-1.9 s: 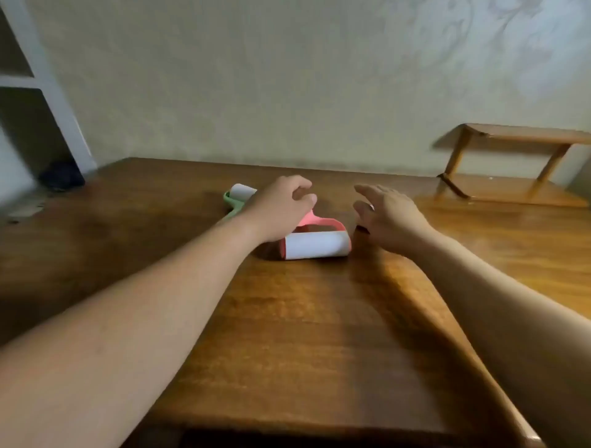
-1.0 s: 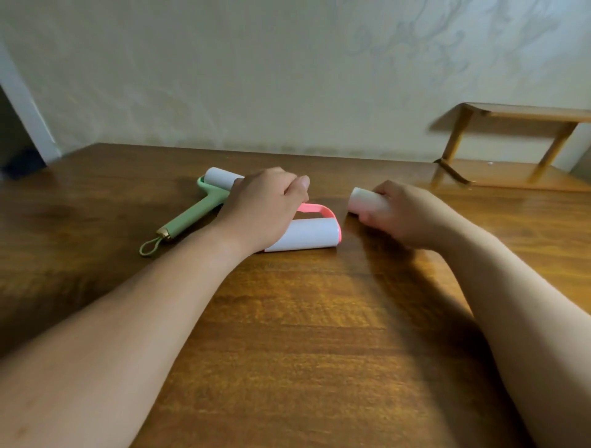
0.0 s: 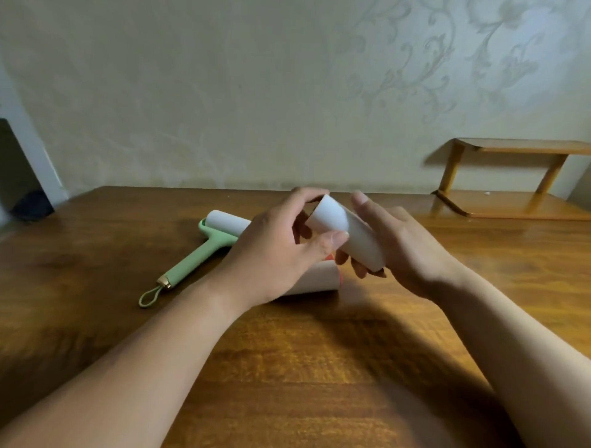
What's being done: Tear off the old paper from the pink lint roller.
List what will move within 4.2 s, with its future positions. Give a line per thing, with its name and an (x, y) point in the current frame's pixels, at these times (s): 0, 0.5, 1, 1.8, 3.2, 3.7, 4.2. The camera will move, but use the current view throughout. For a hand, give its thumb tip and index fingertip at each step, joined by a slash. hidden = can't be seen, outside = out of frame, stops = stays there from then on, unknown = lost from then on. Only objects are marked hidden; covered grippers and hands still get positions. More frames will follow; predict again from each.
white lint roller refill roll: (348, 233) (332, 205) (342, 197) (315, 201) (337, 209) (338, 208) (338, 218)
left hand: (343, 233)/(328, 194) (330, 223)/(294, 196) (329, 192)/(331, 220) (267, 159)/(303, 213) (303, 180)/(315, 174) (303, 188)/(313, 198) (295, 190)/(307, 207)
right hand: (357, 194)/(335, 241) (366, 177)/(340, 190) (359, 202)/(338, 164) (349, 217)/(327, 189) (344, 206)/(318, 200) (338, 216)/(321, 202) (335, 215)/(322, 218)

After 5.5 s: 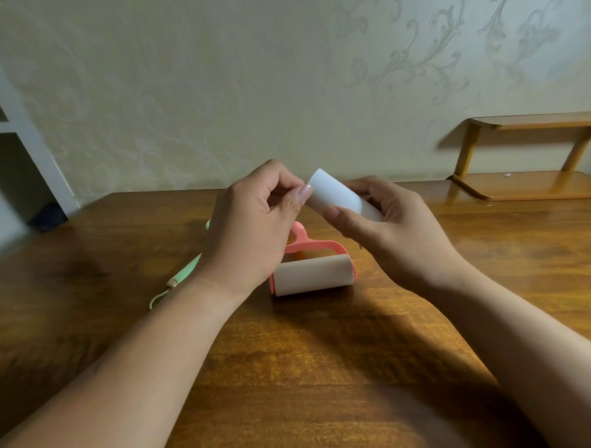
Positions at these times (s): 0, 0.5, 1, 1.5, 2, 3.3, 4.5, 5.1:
white lint roller refill roll: (342, 200) (338, 201) (344, 203) (359, 196) (358, 198) (349, 189) (339, 193) (334, 197)
small white sticky paper sheet: hidden (297, 177) (309, 179) (314, 179) (309, 185) (313, 200) (294, 205) (295, 206)
left hand: (300, 186)/(298, 193) (275, 170)/(283, 175) (302, 180)/(303, 192) (296, 177)/(295, 190) (296, 192)/(281, 178) (313, 198)/(293, 202) (295, 189)/(282, 188) (316, 187)/(294, 175)
right hand: (329, 212)/(335, 193) (329, 201)/(331, 196) (334, 205)/(330, 198) (366, 172)/(325, 206) (363, 172)/(320, 203) (357, 190)/(321, 195) (356, 179)/(321, 198) (351, 183)/(315, 200)

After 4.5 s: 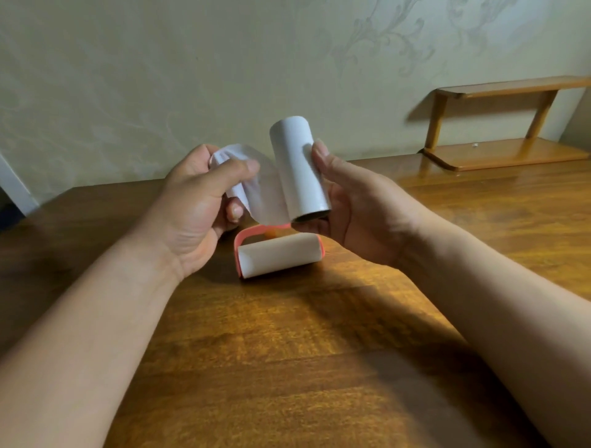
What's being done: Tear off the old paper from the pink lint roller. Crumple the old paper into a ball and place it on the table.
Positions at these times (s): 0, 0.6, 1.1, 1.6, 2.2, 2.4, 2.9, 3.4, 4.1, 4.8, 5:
white lint roller refill roll: (300, 168) (295, 172) (329, 172) (359, 168) (349, 175) (329, 206) hidden hidden (306, 210) stops
small white sticky paper sheet: (253, 183) (253, 184) (265, 184) (266, 185) (241, 176) (251, 181) (267, 165) (274, 171) (256, 174) (240, 176) (250, 180)
left hand: (253, 165)/(239, 165) (272, 161)/(252, 152) (261, 166)/(245, 153) (248, 163)/(238, 152) (227, 157)/(212, 153) (238, 158)/(225, 153) (244, 144)/(252, 154) (270, 151)/(248, 130) (220, 140)/(237, 178) (256, 187)/(268, 173) (241, 150)/(264, 184)
right hand: (315, 151)/(282, 175) (308, 155)/(276, 176) (315, 147)/(295, 173) (352, 135)/(334, 158) (337, 181)/(352, 163) (320, 209)/(330, 183) (300, 156)/(297, 175) (296, 173)/(284, 177) (312, 167)/(312, 174) (316, 164)/(315, 179) (306, 166)/(307, 177)

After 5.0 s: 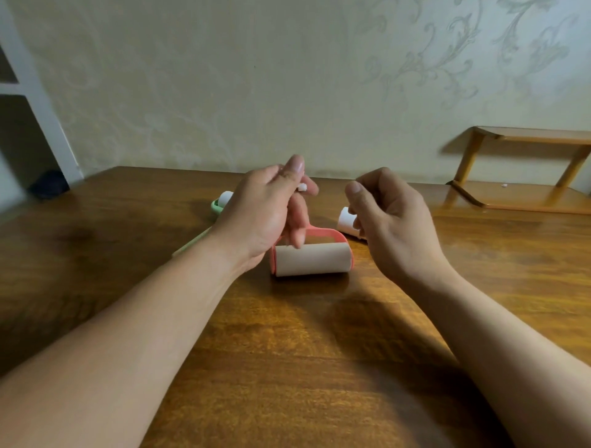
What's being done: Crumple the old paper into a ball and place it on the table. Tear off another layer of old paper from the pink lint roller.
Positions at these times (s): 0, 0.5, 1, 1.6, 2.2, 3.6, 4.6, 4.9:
pink lint roller: (312, 254) (312, 254) (312, 254) (314, 179) (353, 165) (348, 181) (332, 202) (335, 203)
small white sticky paper sheet: (301, 188) (328, 250) (336, 309) stops
left hand: (297, 159)/(310, 193) (298, 156)/(304, 182) (327, 214)/(316, 217) (326, 198)/(296, 173) (342, 171)/(331, 134) (332, 165)/(320, 151) (338, 171)/(325, 148) (326, 158)/(304, 168)
right hand: (353, 183)/(352, 193) (333, 243)/(332, 240) (351, 231)/(336, 233) (349, 184)/(330, 191) (341, 189)/(352, 152) (342, 195)/(338, 175) (321, 202)/(340, 153) (315, 210)/(342, 149)

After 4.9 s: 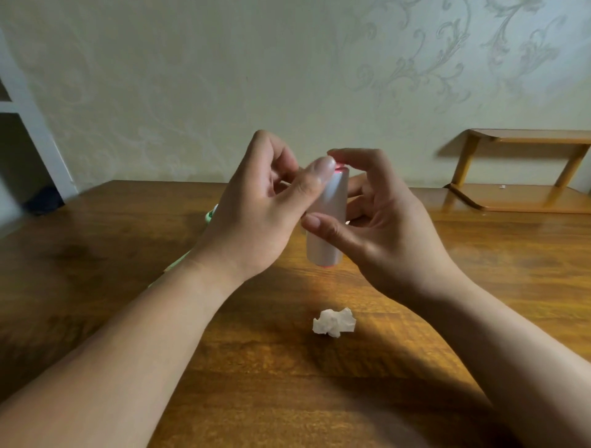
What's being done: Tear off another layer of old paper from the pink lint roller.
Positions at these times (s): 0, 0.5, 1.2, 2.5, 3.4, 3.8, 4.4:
pink lint roller: (329, 212) (332, 212) (328, 216) (328, 217) (367, 227) (364, 229) (364, 232)
long white sticky paper sheet: hidden hidden hidden (303, 181) (310, 204) (312, 215) (326, 246)
left hand: (318, 167)/(296, 177) (322, 170)/(307, 198) (317, 198)/(306, 192) (286, 172)/(284, 187) (263, 178)/(260, 186) (267, 176)/(263, 182) (334, 217)/(334, 222)
right hand: (309, 221)/(335, 157) (310, 224)/(339, 159) (309, 233)/(332, 168) (337, 216)/(335, 174) (370, 171)/(360, 206) (378, 186)/(370, 216) (369, 177)/(362, 210)

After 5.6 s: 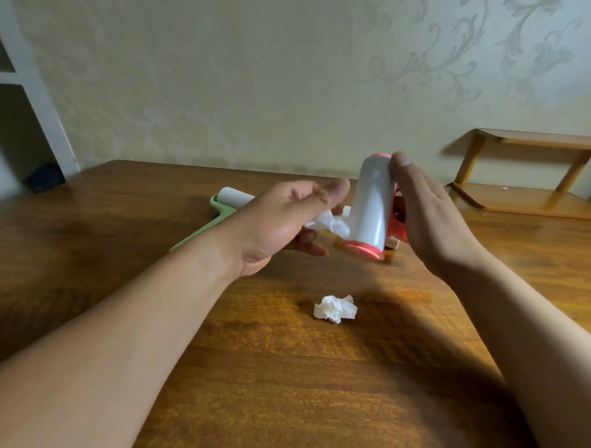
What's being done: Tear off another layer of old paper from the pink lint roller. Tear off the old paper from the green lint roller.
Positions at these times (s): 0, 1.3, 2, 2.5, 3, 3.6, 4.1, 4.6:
pink lint roller: (374, 206) (392, 205) (377, 199) (320, 191) (322, 211) stops
green lint roller: (225, 212) (225, 212) (225, 212) (225, 212) (225, 212) (242, 193) (352, 156) (373, 167)
long white sticky paper sheet: (328, 223) (327, 265) (361, 319) stops
left hand: (344, 190)/(341, 212) (343, 247)/(343, 266) (353, 216)/(341, 243) (316, 215)/(307, 183) (259, 231)/(235, 189) (227, 205)/(236, 175) (345, 198)/(333, 150) (327, 158)/(327, 148)
right hand: (401, 154)/(375, 186) (427, 167)/(405, 192) (407, 160)/(389, 184) (355, 207)/(343, 210) (348, 213)/(342, 200) (365, 192)/(368, 180) (372, 165)/(351, 164) (385, 160)/(347, 166)

